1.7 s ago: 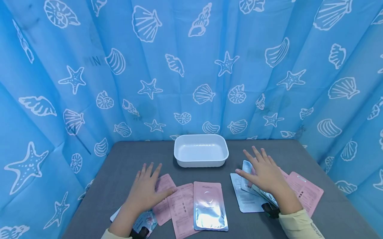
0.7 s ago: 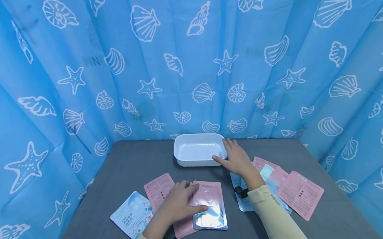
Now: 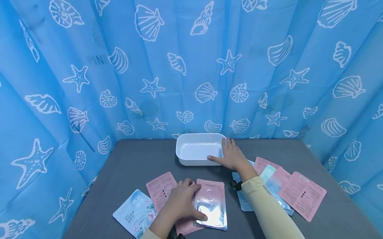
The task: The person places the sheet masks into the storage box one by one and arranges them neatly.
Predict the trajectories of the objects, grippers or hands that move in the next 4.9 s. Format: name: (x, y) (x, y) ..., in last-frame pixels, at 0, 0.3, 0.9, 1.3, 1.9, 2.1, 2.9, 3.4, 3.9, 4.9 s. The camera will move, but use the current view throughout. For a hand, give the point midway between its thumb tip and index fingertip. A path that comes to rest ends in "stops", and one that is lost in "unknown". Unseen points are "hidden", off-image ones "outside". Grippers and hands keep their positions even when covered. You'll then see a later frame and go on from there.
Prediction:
pink and silver foil mask packet: (211, 204) (210, 203) (209, 202) (209, 202) (211, 200) (210, 200) (194, 191) (176, 174) (177, 163) (181, 149)
left hand: (209, 201) (209, 202) (211, 203) (213, 204) (212, 200) (211, 200) (196, 186) (177, 171) (178, 160) (180, 144)

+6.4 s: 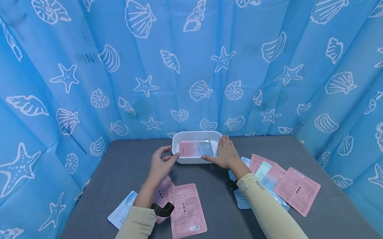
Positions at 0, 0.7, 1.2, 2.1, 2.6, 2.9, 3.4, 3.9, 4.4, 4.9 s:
left hand: (179, 151) (174, 168) (178, 186) (183, 198) (185, 197) (185, 198) (183, 202) (183, 201) (184, 201) (183, 194)

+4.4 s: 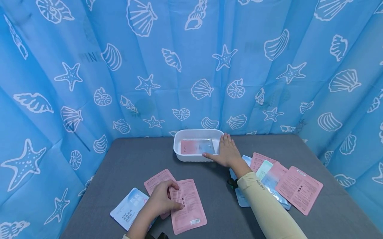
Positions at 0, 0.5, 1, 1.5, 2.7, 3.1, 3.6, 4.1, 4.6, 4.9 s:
pink mask packet with printed text: (187, 206) (185, 202) (177, 194) (168, 182) (168, 157) (169, 150) (169, 144) (172, 144) (186, 145) (196, 147)
left hand: (185, 199) (184, 192) (176, 181) (169, 170) (167, 146) (168, 141) (169, 136) (171, 139) (176, 141) (177, 141)

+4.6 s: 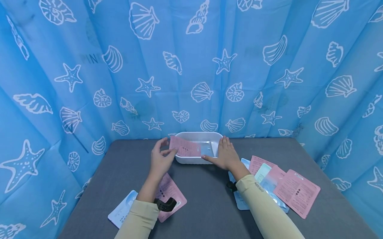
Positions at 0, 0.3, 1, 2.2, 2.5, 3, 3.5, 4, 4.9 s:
pink mask packet with printed text: (185, 147) (195, 150) stops
left hand: (176, 143) (176, 144) (164, 152) (151, 178) (149, 181) (151, 184) (157, 186) (157, 186) (159, 191)

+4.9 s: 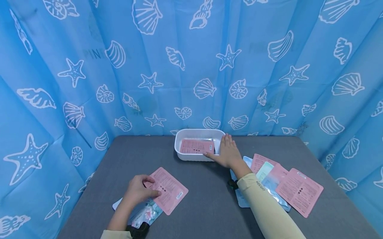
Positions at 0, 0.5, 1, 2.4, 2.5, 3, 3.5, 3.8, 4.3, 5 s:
pink mask packet with printed text: (166, 190) (167, 189) (168, 185) (167, 171) (167, 169) (171, 161) (174, 155) (174, 150) (173, 145) (192, 147)
left hand: (161, 188) (162, 185) (164, 182) (169, 163) (170, 161) (173, 152) (177, 146) (178, 142) (175, 138) (176, 142)

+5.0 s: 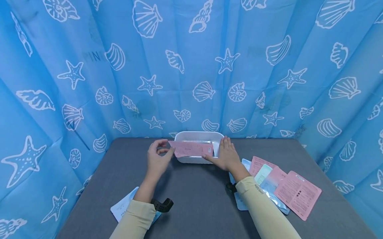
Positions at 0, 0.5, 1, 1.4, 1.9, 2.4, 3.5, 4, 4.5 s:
left hand: (175, 144) (179, 147) (186, 154) (190, 160) (191, 162) (190, 162) (140, 184) (129, 203) (131, 208)

